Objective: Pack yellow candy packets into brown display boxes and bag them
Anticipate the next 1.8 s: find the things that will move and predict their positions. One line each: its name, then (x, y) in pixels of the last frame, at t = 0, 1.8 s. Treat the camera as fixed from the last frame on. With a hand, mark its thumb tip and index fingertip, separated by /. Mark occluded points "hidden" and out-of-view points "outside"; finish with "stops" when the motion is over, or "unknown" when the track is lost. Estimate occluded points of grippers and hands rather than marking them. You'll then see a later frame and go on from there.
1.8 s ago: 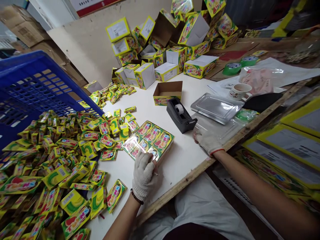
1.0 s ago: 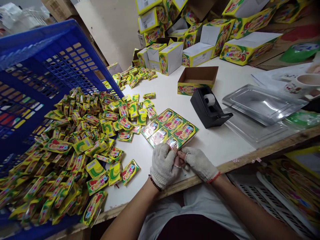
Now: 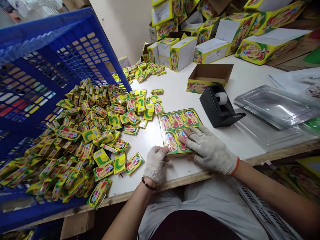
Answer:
filled candy display box with clear cover: (181, 131) (183, 124)
left hand: (169, 146)/(164, 151) (176, 149)/(181, 149)
right hand: (190, 153)/(179, 139) (231, 128)/(235, 132)

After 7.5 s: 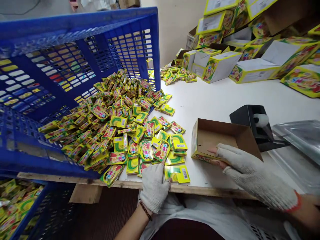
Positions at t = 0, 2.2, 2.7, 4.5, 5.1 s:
stack of yellow candy packets: hidden (170, 152) (167, 151) (187, 156) (179, 175)
left hand: (168, 178)/(163, 166) (162, 146)/(168, 139) (155, 136)/(161, 142) (159, 144)/(163, 146) (194, 148)/(185, 139)
right hand: (217, 164)/(204, 156) (173, 160)/(172, 159) (178, 165)/(171, 156) (190, 156)/(182, 148) (183, 181)/(174, 165)

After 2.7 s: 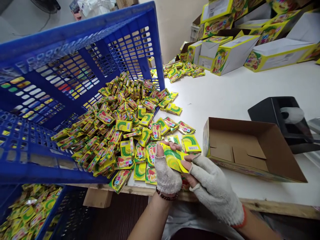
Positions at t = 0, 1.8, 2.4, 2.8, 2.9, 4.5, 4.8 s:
stack of yellow candy packets: (174, 158) (198, 162) (190, 182) (213, 176) (212, 171) (191, 176) (243, 149)
left hand: (160, 142)/(167, 148) (165, 150)/(170, 150) (207, 152)/(195, 141) unknown
right hand: (188, 173)/(180, 163) (202, 162)/(192, 153) (195, 189)/(184, 170) (210, 177)/(199, 167) (219, 169)/(197, 165) (193, 191)/(184, 162) (240, 164)/(229, 134)

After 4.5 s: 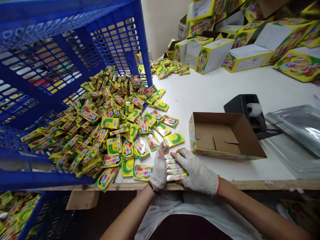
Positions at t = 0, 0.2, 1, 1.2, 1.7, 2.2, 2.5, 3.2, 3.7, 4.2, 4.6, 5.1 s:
stack of yellow candy packets: (175, 167) (216, 139) (199, 164) (200, 163) (213, 163) (205, 166) (204, 165) (200, 162) stops
small stack of yellow candy packets: hidden hidden hidden hidden (229, 138) (230, 170) (227, 171) stops
stack of yellow candy packets: hidden hidden hidden hidden hidden hidden hidden hidden (165, 144) (170, 134) (160, 141) (160, 145)
left hand: (160, 147)/(164, 142) (164, 141)/(169, 137) (174, 150)/(174, 139) (164, 148)/(161, 136) (220, 170)/(218, 157) (203, 180)/(210, 168) (204, 178)/(210, 168) (175, 158)/(173, 144) (167, 152)/(155, 129) (154, 147)/(149, 142) (153, 147)/(149, 143) (145, 128)/(141, 125)
right hand: (176, 180)/(169, 155) (213, 152)/(206, 127) (194, 166)/(192, 164) (197, 154)/(192, 151) (228, 144)/(218, 141) (195, 143)/(207, 150) (210, 174)/(222, 166) (211, 170)/(207, 165) (175, 140)/(178, 140) (174, 135)/(170, 134) (164, 140)/(159, 140) (162, 145)/(152, 136)

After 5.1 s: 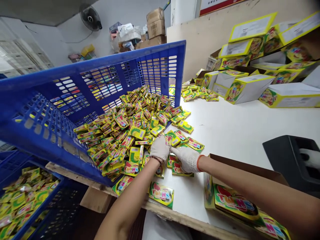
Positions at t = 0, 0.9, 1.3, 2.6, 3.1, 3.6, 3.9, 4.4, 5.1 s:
stack of yellow candy packets: (181, 167) (180, 168) (180, 168) (165, 160) (171, 160) (216, 156) (239, 183) (222, 184) (226, 183)
left hand: (168, 145)/(164, 141) (162, 160)/(162, 152) (169, 148)/(170, 147) unknown

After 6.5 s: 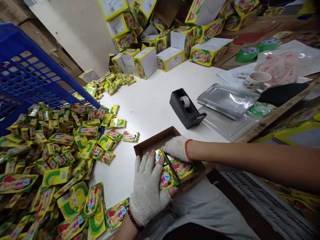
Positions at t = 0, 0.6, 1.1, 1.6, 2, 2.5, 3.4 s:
bunch of yellow candy packets: (117, 213) (117, 213) (117, 213) (139, 222) (133, 198) (130, 202) (122, 213)
yellow candy packet: hidden (94, 200) (97, 198) (119, 216) (110, 200) hidden hidden
yellow candy packet: hidden hidden hidden hidden (83, 230) (92, 224) (84, 204)
left hand: (175, 187)/(164, 158) (97, 201)/(87, 202) (95, 212)/(92, 206) (115, 222)/(118, 201) (108, 202)/(114, 189) (107, 224)/(96, 211) (93, 202)/(95, 196)

